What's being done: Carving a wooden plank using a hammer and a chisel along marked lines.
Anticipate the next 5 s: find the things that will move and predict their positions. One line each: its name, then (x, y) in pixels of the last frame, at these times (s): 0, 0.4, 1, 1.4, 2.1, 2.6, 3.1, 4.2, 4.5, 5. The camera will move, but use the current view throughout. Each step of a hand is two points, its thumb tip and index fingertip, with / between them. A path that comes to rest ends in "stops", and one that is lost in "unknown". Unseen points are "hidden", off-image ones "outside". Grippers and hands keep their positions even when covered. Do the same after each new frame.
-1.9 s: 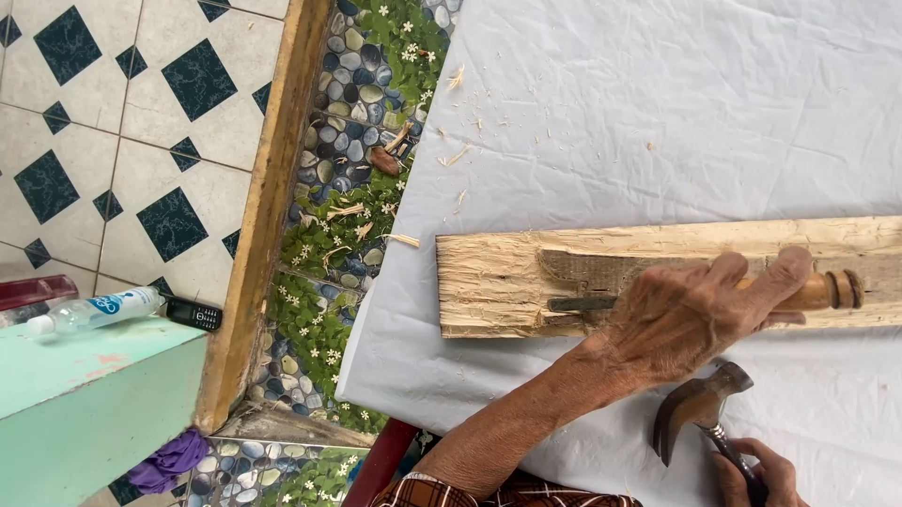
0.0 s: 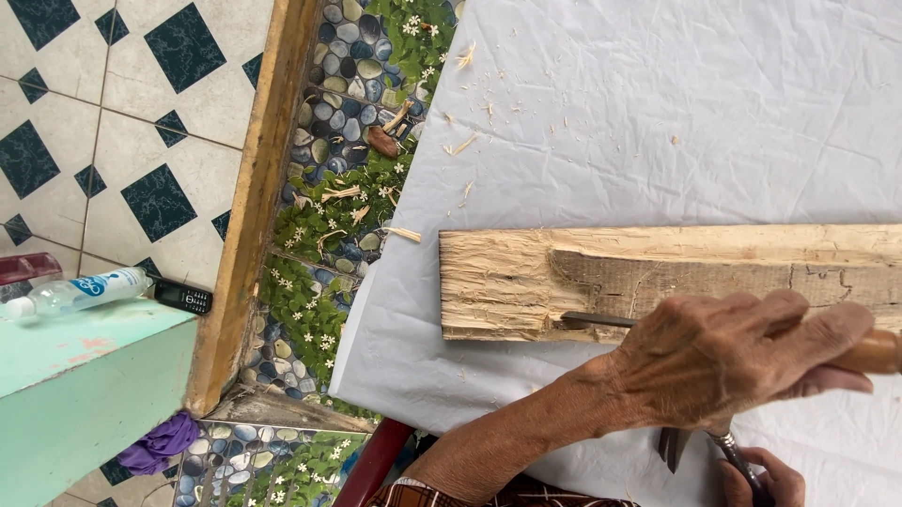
wood-handled chisel: (754, 338) (744, 321) (730, 319) (715, 320) (701, 304) (697, 303) (700, 316) (691, 320) stops
claw hammer with black grip: (733, 453) (744, 451) outside (873, 428) (894, 421) (870, 420) outside (837, 429) (830, 427) (901, 442)
left hand: (860, 392)/(862, 313) (805, 335)/(807, 304) (808, 339)/(778, 310) (786, 312)/(757, 317) (764, 301)/(746, 296) (765, 302)/(751, 285) (769, 323)/(754, 311) (753, 317)/(742, 312) (750, 312)/(745, 305) (743, 305)/(730, 316)
right hand: (727, 461)/(743, 458) (742, 460)/(753, 448) outside (879, 407)/(834, 356) (899, 405)/(855, 359) (871, 396)/(827, 353) outside/(891, 361) (835, 416)/(805, 374) (831, 411)/(803, 365) outside/(881, 378)

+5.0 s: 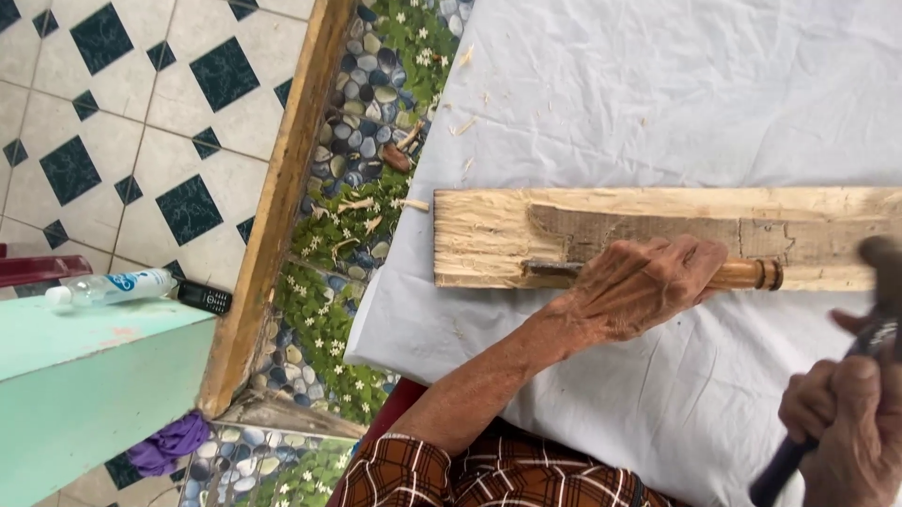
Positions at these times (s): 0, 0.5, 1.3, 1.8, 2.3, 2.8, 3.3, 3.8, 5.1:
wood-handled chisel: (660, 272) (653, 271) (652, 266) (495, 155) (522, 136) (599, 150) (612, 176) (598, 176) (530, 144)
claw hammer with black grip: (850, 369) (797, 369) (812, 368) (814, 371) (808, 370) (825, 356) (860, 133) (805, 142) (763, 303)
left hand: (706, 257)/(696, 268) (697, 257)/(690, 258) (719, 269)/(707, 245) (504, 150)/(530, 137) (539, 105)/(550, 100) (640, 144)/(635, 130) (660, 178)/(635, 168) (637, 177)/(617, 162) (539, 87)/(564, 97)
right hand: (867, 352)/(831, 319) (793, 351)/(768, 321) (821, 345)/(791, 317) (824, 347)/(792, 317) (823, 350)/(789, 317) (823, 327)/(794, 304) (853, 136)/(839, 118) (786, 158)/(746, 124) (715, 290)/(752, 251)

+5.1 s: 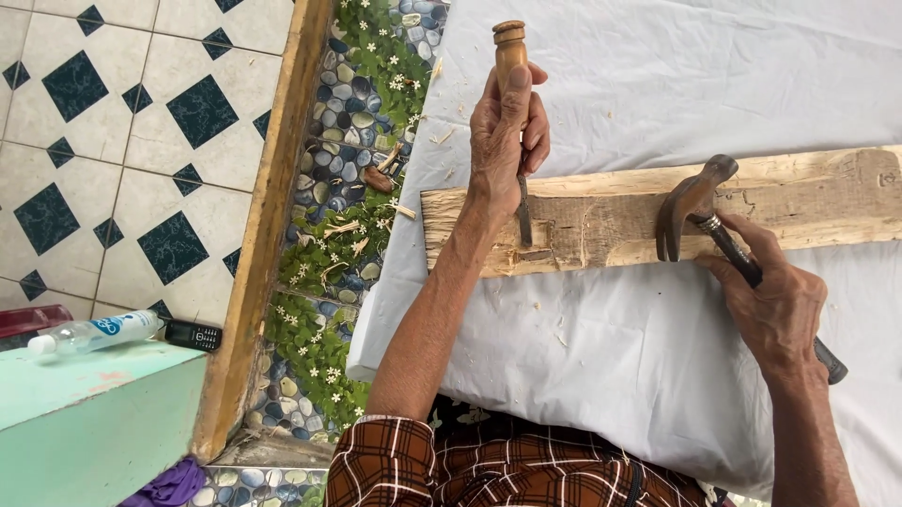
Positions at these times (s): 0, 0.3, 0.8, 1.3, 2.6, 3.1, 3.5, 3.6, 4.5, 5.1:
wood-handled chisel: (517, 130) (485, 113) (489, 115) (489, 111) (491, 117) (480, 119) (484, 118) (482, 121) (496, 114) (503, 121)
claw hammer with black grip: (747, 265) (748, 262) (748, 264) (749, 268) (746, 265) (746, 264) (746, 262) (746, 265) (747, 262) (730, 156)
left hand: (521, 74)/(544, 84) (477, 66)/(506, 67) (467, 70)/(511, 56) (476, 68)/(505, 51) (468, 72)/(472, 48) (471, 77)/(462, 67) (475, 77)/(470, 64) (472, 78)/(466, 62) (501, 81)/(504, 67) (513, 83)/(530, 79)
right hand: (702, 258)/(730, 218) (703, 260)/(732, 215) (704, 264)/(735, 221) (708, 265)/(737, 224) (708, 261)/(738, 224) (709, 262)/(739, 223) (710, 259)/(740, 220) (710, 260)/(742, 222) (708, 261)/(739, 221) (709, 172)/(700, 127)

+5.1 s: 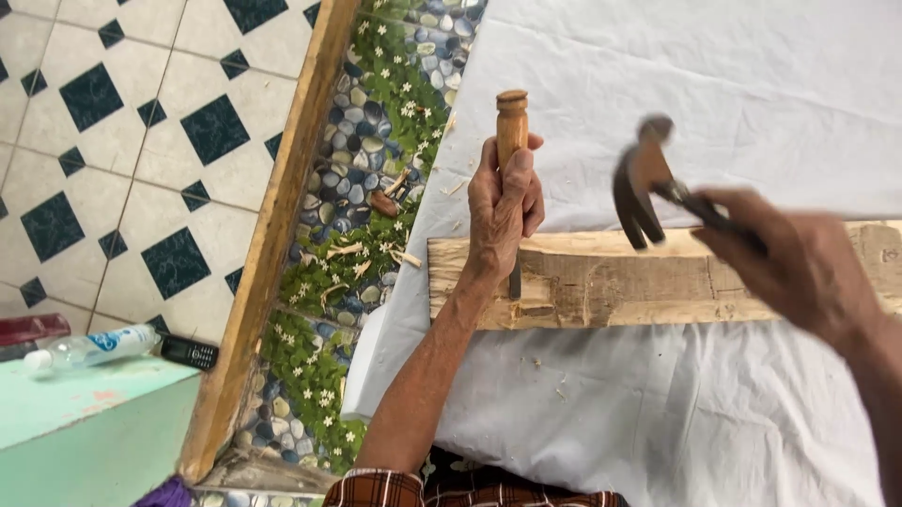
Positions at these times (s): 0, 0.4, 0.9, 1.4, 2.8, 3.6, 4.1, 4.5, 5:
wood-handled chisel: (513, 186) (536, 184) (522, 190) (547, 207) (539, 234) (584, 252) (578, 256) (572, 250) (582, 278)
claw hammer with black grip: (733, 228) (750, 165) (745, 335) (783, 408) (760, 425) (819, 375) (795, 323) (816, 307) (779, 406)
left hand: (525, 154)/(541, 146) (555, 172)/(571, 163) (537, 181)/(549, 171) (570, 197)/(572, 182) (557, 242)/(558, 218) (625, 280)/(597, 247) (607, 269)/(581, 258) (600, 268)/(576, 255) (634, 288)/(584, 300)
right hand: (713, 241)/(705, 197) (713, 173)/(712, 134) (718, 341)/(724, 307) (768, 399)/(778, 377) (744, 429)/(757, 397) (809, 388)/(827, 351) (751, 316)/(731, 251) (771, 312)/(758, 246) (750, 403)/(757, 369)

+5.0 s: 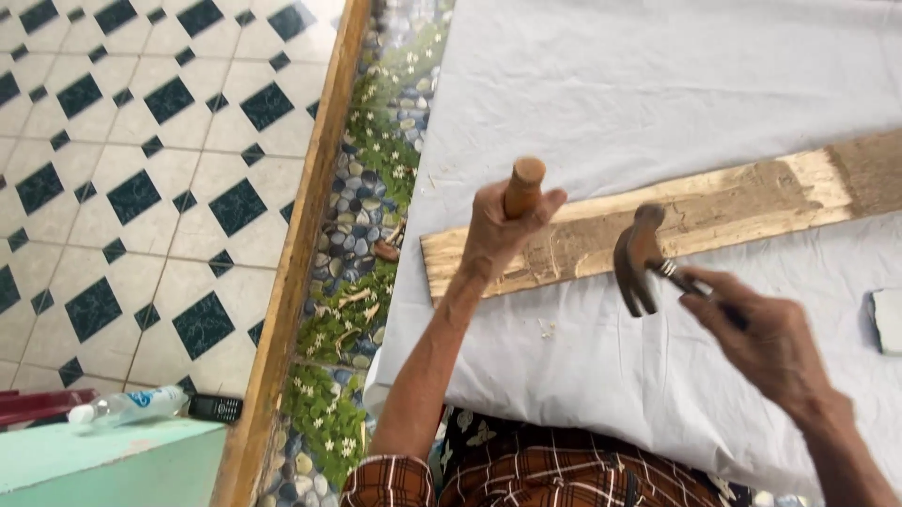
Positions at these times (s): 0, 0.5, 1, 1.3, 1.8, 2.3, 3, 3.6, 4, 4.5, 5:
wood-handled chisel: (521, 200) (525, 210) (522, 218) (578, 290) (587, 319) (456, 225) (492, 219) (453, 215) (461, 215) (466, 214) (483, 214)
claw hammer with black grip: (719, 301) (714, 183) (700, 252) (710, 352) stops
left hand: (558, 197)/(528, 218) (555, 213)/(522, 230) (558, 216)/(533, 228) (619, 300)/(605, 290) (622, 308)/(612, 320) (491, 208)/(483, 226) (528, 215)/(502, 236) (491, 200)/(467, 219) (495, 199)/(475, 216) (502, 201)/(482, 221) (520, 208)/(494, 236)
right hand: (697, 305)/(695, 277) (687, 189)/(665, 144) (678, 253)/(665, 211) (678, 349)/(677, 313) (681, 352)/(680, 324) (669, 351)/(674, 329) (669, 351)/(674, 331) (669, 350)/(675, 330) stops

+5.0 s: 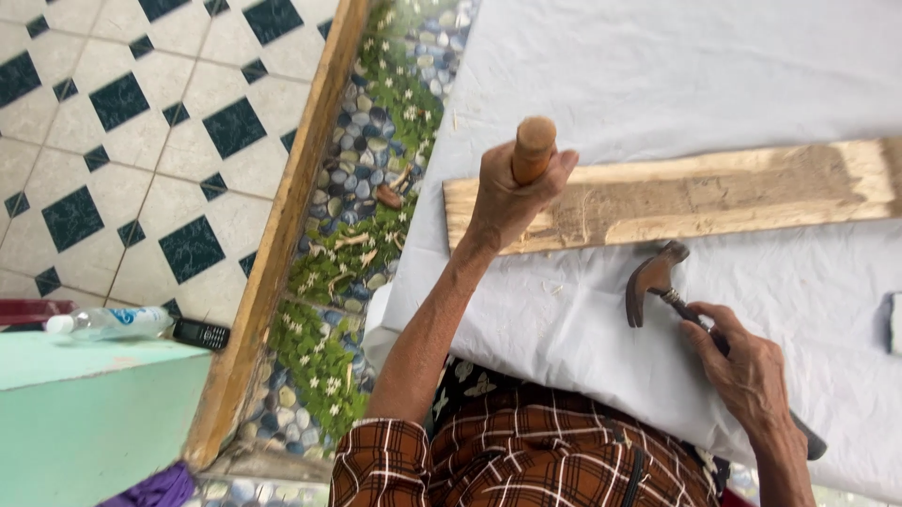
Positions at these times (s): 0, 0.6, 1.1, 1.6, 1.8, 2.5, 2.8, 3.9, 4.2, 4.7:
wood-handled chisel: (528, 163) (547, 169) (546, 172) (552, 168) (550, 172) (544, 171) (542, 172) (573, 300) (581, 293) (547, 312)
claw hammer with black grip: (719, 341) outside (757, 196) (771, 166) outside (712, 337) stops
left hand: (570, 162)/(537, 190) (585, 171)/(532, 186) (583, 171)/(535, 184) (593, 173)/(550, 191) (586, 170)/(532, 186) (584, 174)/(538, 191) (585, 187)/(563, 175) (520, 261)/(496, 176) stops
right hand: (688, 331)/(694, 310) outside/(868, 150) (766, 185)/(730, 118) (711, 165)/(694, 107) (865, 89)/(884, 39) (674, 330)/(677, 303) (600, 202)/(638, 81) (571, 348)/(565, 351) (570, 322)/(582, 340) (525, 372)/(491, 361)

